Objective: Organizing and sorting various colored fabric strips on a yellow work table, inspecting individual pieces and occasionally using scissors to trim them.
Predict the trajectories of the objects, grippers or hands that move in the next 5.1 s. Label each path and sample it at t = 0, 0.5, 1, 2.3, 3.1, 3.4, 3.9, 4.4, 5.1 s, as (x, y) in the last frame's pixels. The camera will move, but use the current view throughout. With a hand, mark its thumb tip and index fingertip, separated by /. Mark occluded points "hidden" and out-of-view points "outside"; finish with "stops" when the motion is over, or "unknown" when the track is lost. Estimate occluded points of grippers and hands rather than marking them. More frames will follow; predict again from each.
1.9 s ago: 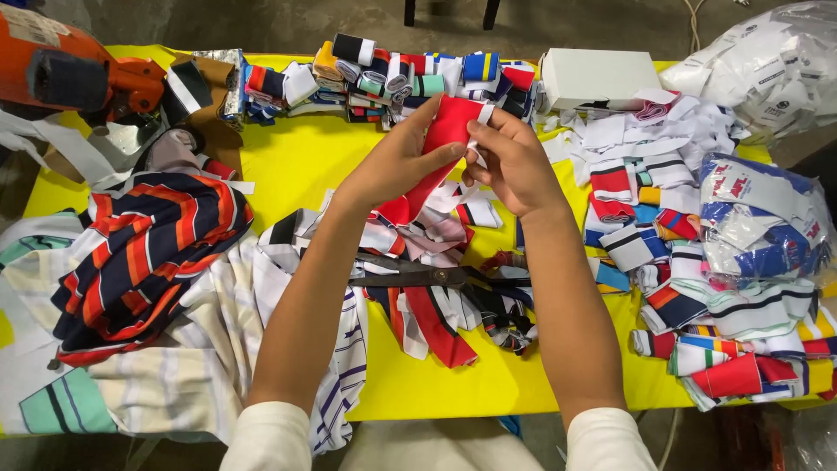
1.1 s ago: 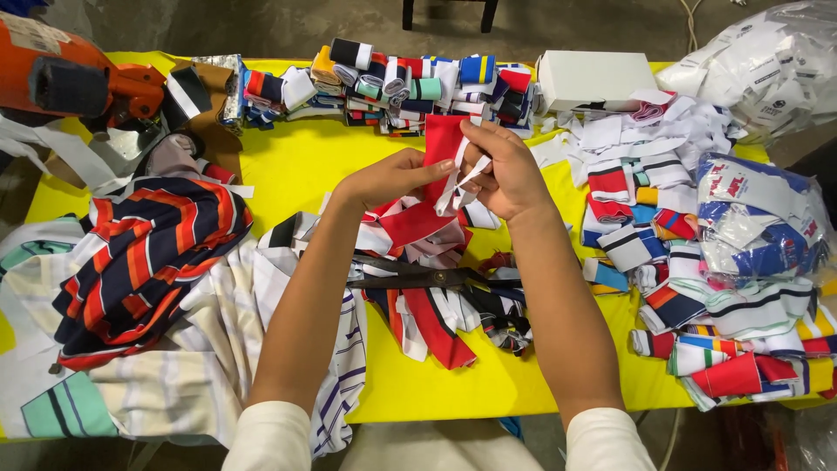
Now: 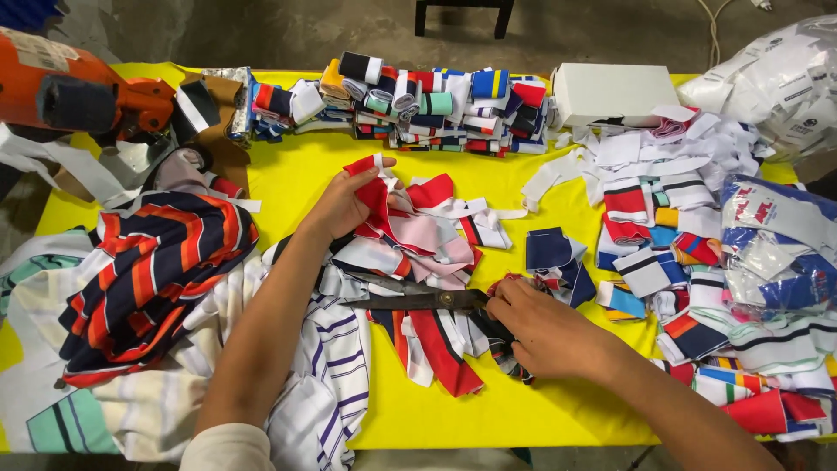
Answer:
red fabric strip with white edge: (375, 199) (376, 200) (377, 198) (354, 144) (364, 152) (364, 154) (363, 159) (359, 158) (353, 151)
large scissors with cloth-wrapped handles: (451, 300) (451, 298) (459, 292) (466, 260) (461, 254) (445, 239) (431, 230) (426, 225) (416, 228)
left hand: (379, 170)/(388, 163) (385, 174)/(391, 162) (385, 170)/(387, 160) (374, 150)/(355, 96) (379, 162)/(350, 113) (402, 161)/(362, 106) (407, 182)/(371, 127) (371, 146)/(338, 122) (327, 120)/(336, 112)
right hand: (515, 341)/(490, 306) (515, 344)/(482, 289) (504, 346)/(476, 278) (511, 326)/(469, 266) (490, 320)/(466, 277) (467, 295)/(450, 252) (450, 285)/(432, 226) (452, 290)/(434, 231) (428, 286)/(422, 227)

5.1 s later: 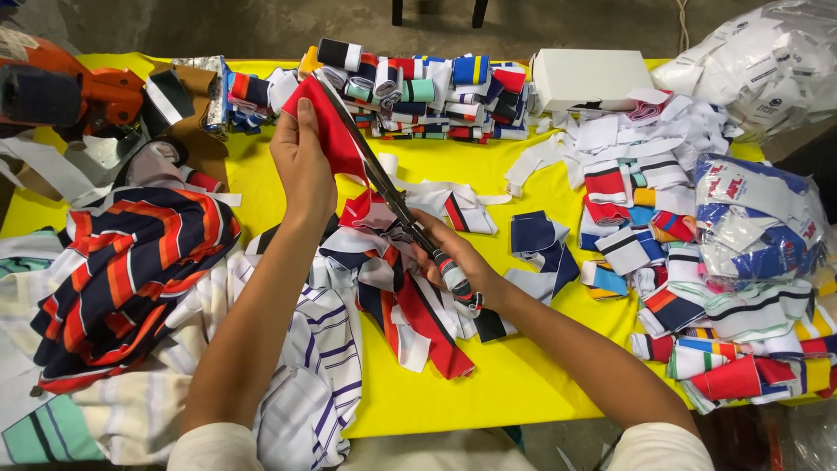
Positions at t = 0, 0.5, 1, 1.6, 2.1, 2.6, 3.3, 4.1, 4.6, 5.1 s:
red fabric strip with white edge: (335, 137) (329, 135) (324, 137) (320, 135) (321, 133) (321, 131) (340, 144) (338, 147) (360, 152) (377, 153)
large scissors with cloth-wrapped handles: (403, 216) (398, 218) (394, 216) (395, 217) (396, 217) (396, 218) (401, 218) (399, 219) (411, 215) (420, 214)
left hand: (307, 105)/(316, 97) (298, 111)/(310, 97) (289, 116)/(302, 100) (285, 117)/(297, 100) (284, 116)/(295, 101) (284, 119)/(297, 105) (307, 129)/(318, 113) (303, 131)/(310, 112) (334, 132)/(350, 125) (363, 135)/(376, 130)
right hand: (417, 272)/(408, 215) (409, 285)/(400, 234) (405, 280)/(400, 235) (408, 283)/(402, 240) (411, 280)/(403, 237) (412, 284)/(407, 242) (411, 286)/(406, 245) (409, 283)/(406, 242) (425, 290)/(419, 273) (430, 270)/(426, 258)

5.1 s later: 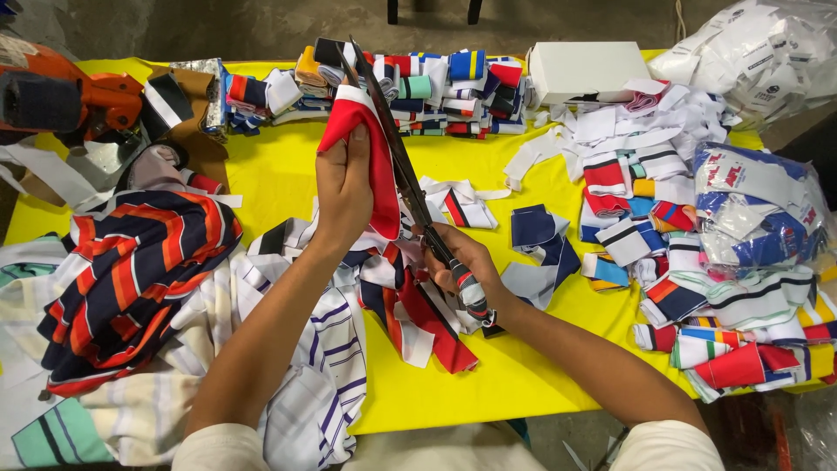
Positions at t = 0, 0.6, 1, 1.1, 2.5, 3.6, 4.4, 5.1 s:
red fabric strip with white edge: (373, 150) (372, 149) (373, 149) (373, 148) (411, 192) (355, 152) (427, 197) (406, 197)
large scissors with cloth-wrapped handles: (417, 209) (418, 206) (418, 206) (418, 205) (419, 262) stops
left hand: (358, 133)/(372, 127) (352, 130)/(366, 123) (352, 130)/(365, 122) (353, 129)/(368, 126) (432, 161)/(439, 156) (218, 75)/(236, 45) (434, 215)/(438, 230) (405, 172)/(410, 161)
right hand: (428, 265)/(424, 253) (424, 268)/(418, 238) (424, 267)/(423, 237) (423, 264)/(421, 233) (408, 213)/(406, 210) (489, 175)/(493, 174) (446, 182)/(441, 186) (445, 185)/(445, 189)

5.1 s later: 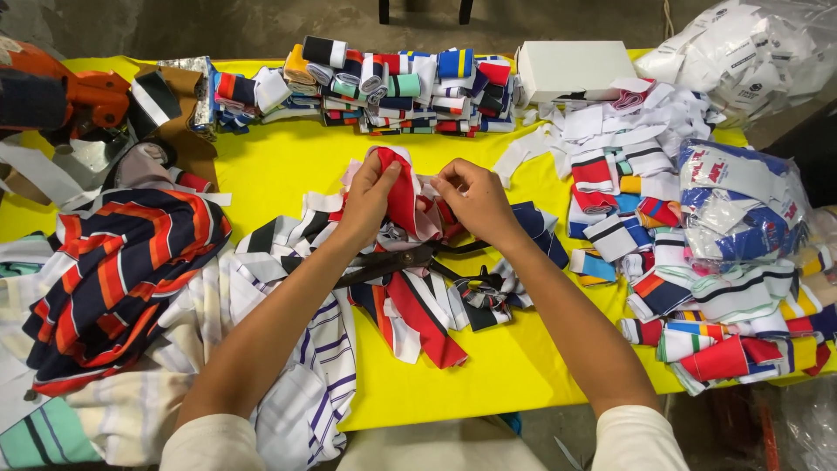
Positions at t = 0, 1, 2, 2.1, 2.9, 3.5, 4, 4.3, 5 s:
red fabric strip with white edge: (399, 194) (346, 172) (315, 142) (309, 137) (325, 140) (318, 156) (305, 133) (299, 128) (285, 125)
large scissors with cloth-wrapped handles: (412, 256) (412, 256) (437, 226) (440, 207) (415, 194) (401, 203) (382, 201) (374, 201) (366, 216)
left hand: (397, 169)/(403, 158) (347, 158)/(322, 127) (317, 129)/(282, 102) (314, 125)/(273, 96) (333, 123)/(290, 90) (286, 108)/(288, 111) (282, 102)/(281, 99) (274, 108)/(274, 99) (299, 119)/(292, 120)
right hand: (437, 181)/(437, 186) (490, 276)/(459, 238) (490, 271)/(474, 237) (486, 249)/(477, 236) (461, 260)/(447, 238) (456, 247)/(449, 246) (414, 258)/(412, 251) (402, 259)/(397, 253) (407, 255)/(397, 271)

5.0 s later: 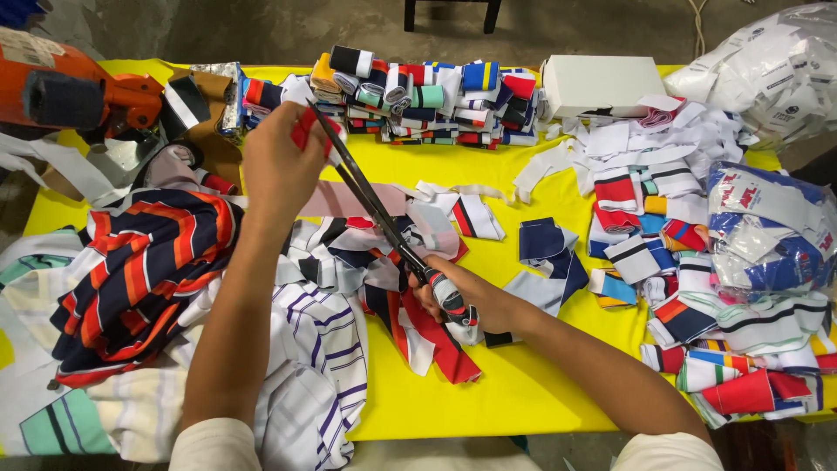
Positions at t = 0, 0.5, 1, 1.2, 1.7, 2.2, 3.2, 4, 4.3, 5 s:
red fabric strip with white edge: (311, 133) (271, 122) (313, 148) (334, 154) (331, 170) (345, 159) (339, 162) (356, 150) stops
large scissors with cloth-wrapped handles: (387, 228) (376, 250) (386, 235) (389, 224) (382, 228) (395, 229) (402, 233) (408, 223) stops
left hand: (325, 128)/(318, 128) (263, 93)/(256, 89) (275, 112)/(273, 99) (300, 122)/(300, 115) (287, 117)/(307, 126) (329, 119)/(326, 117) (315, 114)/(316, 114) (349, 136)/(336, 114) stops
right hand: (425, 268)/(415, 283) (416, 309)/(404, 309) (416, 309)/(402, 292) (413, 319)/(394, 288) (407, 324)/(404, 285) (402, 311)/(406, 275) (422, 284)/(408, 280) (413, 300)/(409, 281) (413, 282)/(410, 280) (412, 274)/(415, 280)

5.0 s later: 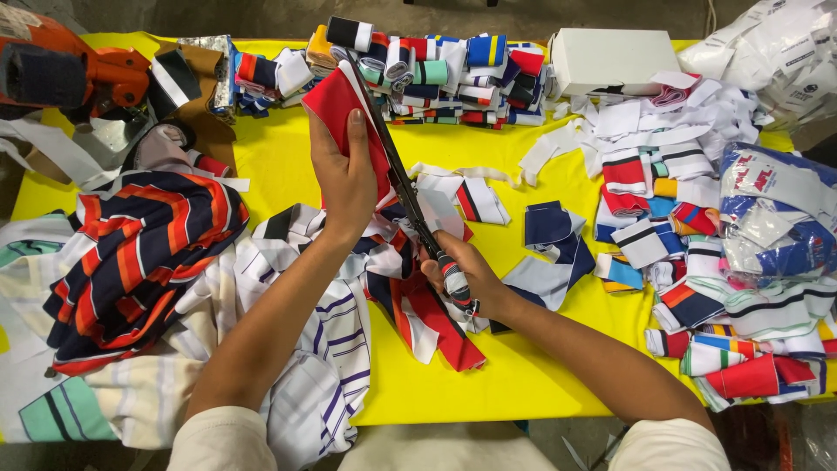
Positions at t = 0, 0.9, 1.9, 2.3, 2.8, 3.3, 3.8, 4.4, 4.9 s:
red fabric strip with white edge: (362, 131) (359, 130) (362, 114) (374, 131) (355, 117) (361, 119) (371, 121) (356, 140) (355, 139)
left hand: (354, 120)/(338, 94) (348, 114)/(330, 88) (369, 113)/(349, 84) (364, 109)/(346, 84) (361, 115)/(319, 78) (366, 123)/(322, 90) (366, 125)/(340, 97) (328, 112)/(353, 113) (326, 115)/(348, 112)
right hand: (417, 260)/(419, 266) (418, 258)/(424, 265) (426, 257)/(433, 262) (434, 255)/(433, 260) (426, 268)/(428, 267) (420, 271)/(419, 266) (425, 272)/(422, 273) (417, 282)/(416, 281) (416, 278)/(417, 280)

